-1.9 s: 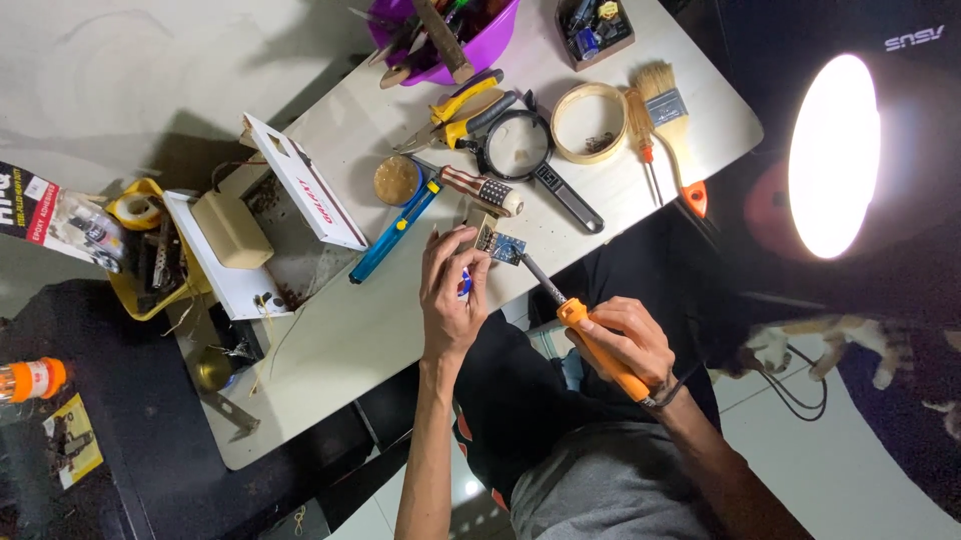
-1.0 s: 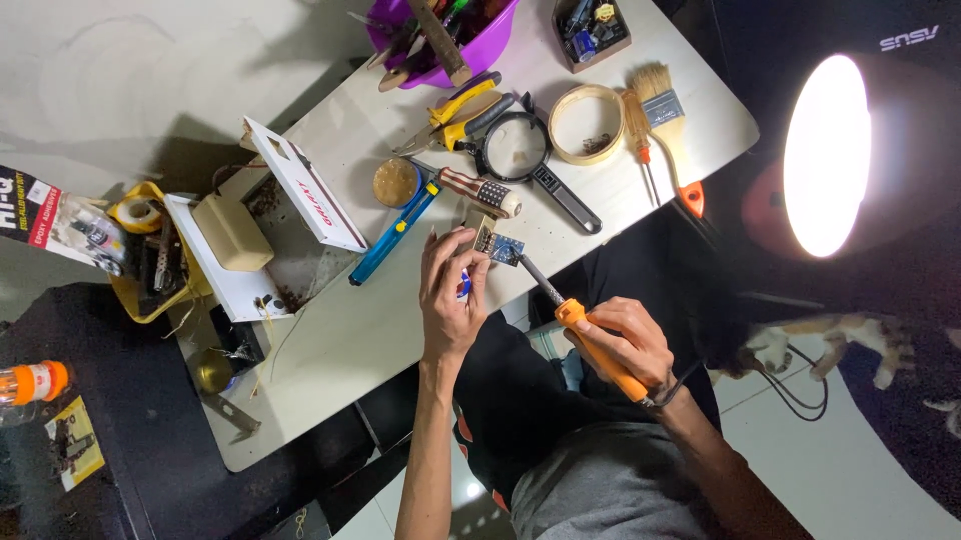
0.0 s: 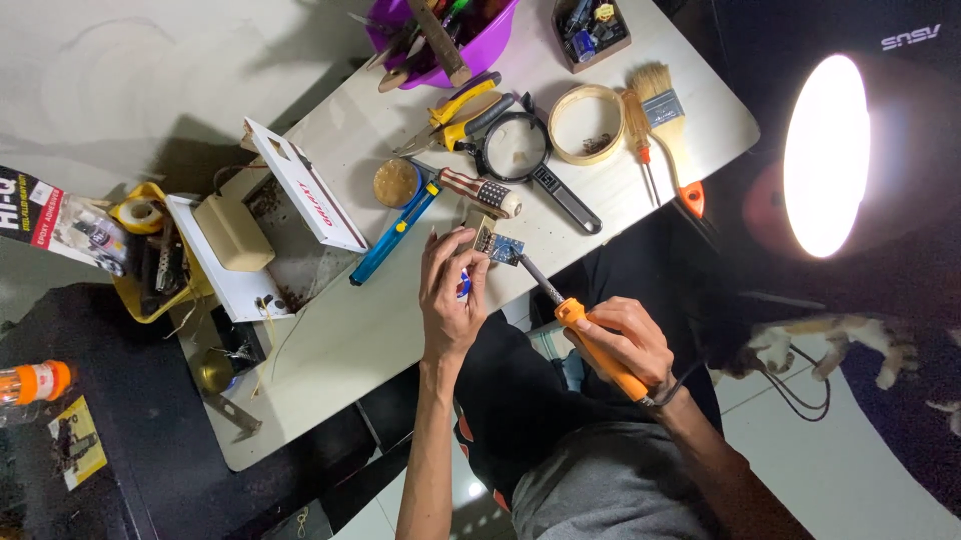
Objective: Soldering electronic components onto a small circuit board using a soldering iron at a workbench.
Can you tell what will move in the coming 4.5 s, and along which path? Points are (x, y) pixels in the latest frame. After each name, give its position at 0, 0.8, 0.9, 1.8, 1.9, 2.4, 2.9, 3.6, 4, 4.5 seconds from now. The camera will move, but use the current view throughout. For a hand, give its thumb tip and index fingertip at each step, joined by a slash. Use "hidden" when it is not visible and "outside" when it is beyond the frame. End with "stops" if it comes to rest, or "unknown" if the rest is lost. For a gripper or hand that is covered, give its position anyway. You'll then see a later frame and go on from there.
right hand: (570, 330)/(574, 329) (577, 331)/(574, 331) (574, 330)/(573, 327) (584, 334)/(572, 329) (576, 334)/(574, 327) (572, 343)/(576, 323) (571, 330)/(577, 326) (568, 330)/(577, 322) (571, 325)/(586, 310) (578, 317)/(593, 302)

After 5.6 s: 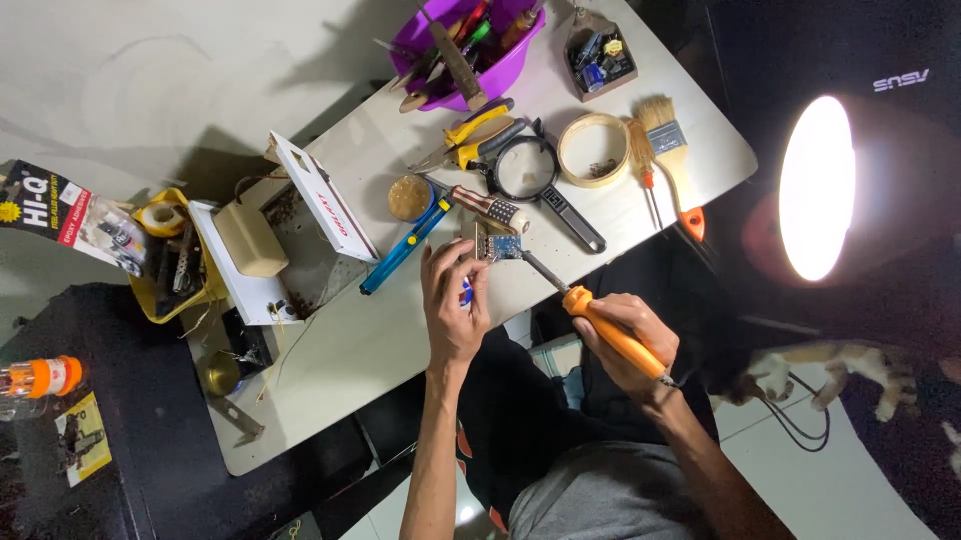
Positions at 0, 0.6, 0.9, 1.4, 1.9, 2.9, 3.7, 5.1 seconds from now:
orange-handled soldering iron: (595, 315) (585, 258) (546, 215) (530, 204) (552, 223) (562, 238) (560, 234) (609, 248)
small blue circuit board with beige mount: (491, 245) (483, 248) (478, 249) (474, 255) (475, 265) (481, 269) (483, 271) (478, 276)
screwdriver with dotted cream handle: (483, 206) (483, 206) (483, 206) (483, 206) (497, 218) (503, 229) stops
left hand: (486, 270)/(486, 264) (496, 271)/(458, 222) (497, 279)/(462, 227) (495, 279)/(458, 224) (500, 292)/(460, 238) (503, 298)/(465, 242) (507, 300)/(471, 242) (496, 307)/(462, 251)
right hand: (577, 319)/(590, 304) (555, 272)/(554, 267) (531, 245)/(529, 229) (521, 241)/(514, 217) (532, 267)/(527, 236) (533, 279)/(535, 247) (538, 269)/(534, 245) (593, 262)/(584, 241)

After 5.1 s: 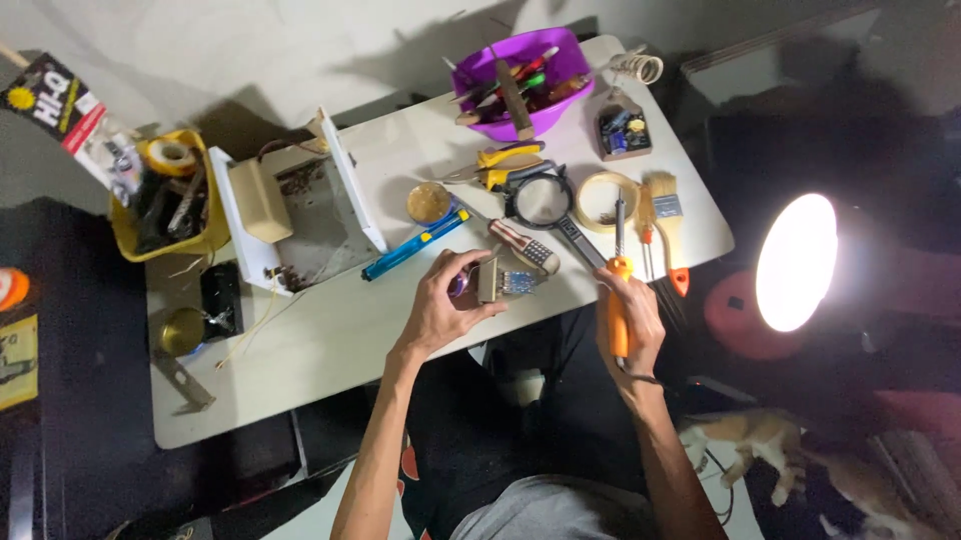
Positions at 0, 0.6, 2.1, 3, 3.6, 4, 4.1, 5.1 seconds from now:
orange-handled soldering iron: (619, 279) (610, 254) (697, 163) (674, 53) (678, 55) (674, 66) (677, 73) (675, 83)
right hand: (600, 290)/(600, 268) (591, 270)/(592, 247) (686, 150)/(697, 119) (698, 43)/(684, 74) (672, 38)/(663, 81) (677, 53)/(664, 74) (681, 60)/(668, 73) (540, 262)/(547, 249)

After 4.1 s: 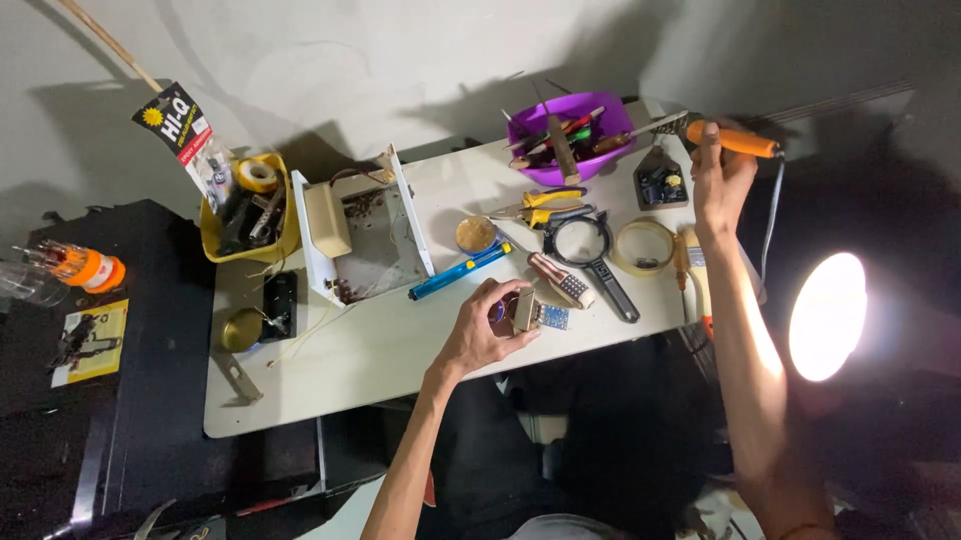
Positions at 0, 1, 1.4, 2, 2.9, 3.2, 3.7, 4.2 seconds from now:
screwdriver with dotted cream handle: (556, 276) (552, 272) (576, 277) (593, 137) (576, 136) stops
right hand: (716, 125)/(703, 136) (574, 296)/(581, 286) (596, 297)/(598, 281) (596, 170)/(619, 185) (540, 225)/(540, 213) (536, 226)/(536, 214) (542, 225)/(535, 207) (534, 222)/(535, 200)

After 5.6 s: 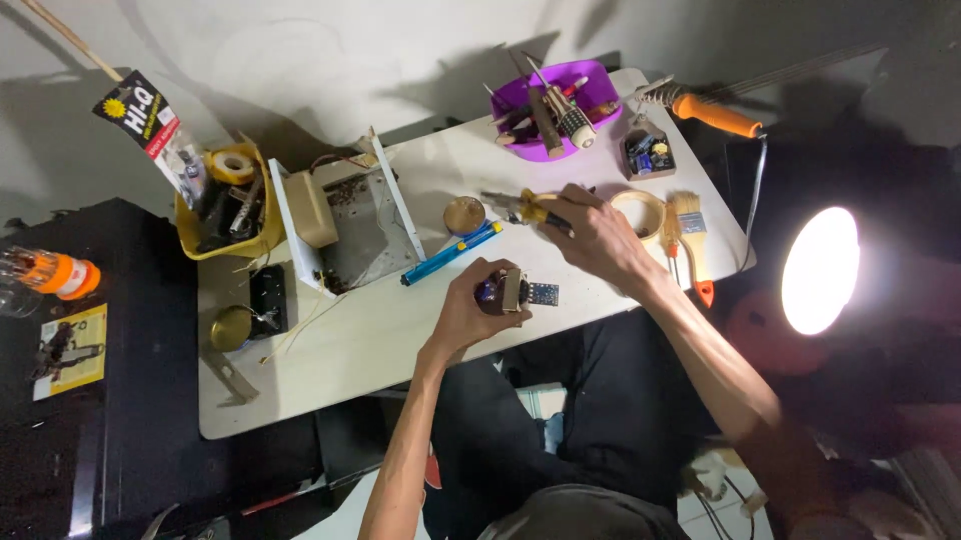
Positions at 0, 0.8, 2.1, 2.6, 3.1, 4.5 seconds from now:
yellow-handled pliers: (536, 212) (552, 273) (537, 274) stops
left hand: (531, 316)/(515, 267) (527, 334)/(508, 285) (523, 322)/(499, 277) (527, 323)/(499, 277) (530, 329)/(498, 280) (518, 328)/(492, 268)
right hand: (544, 229)/(536, 210) (553, 301)/(551, 281) (540, 328)/(548, 312) (551, 333)/(572, 305) (553, 325)/(572, 307) (636, 294)/(643, 284)

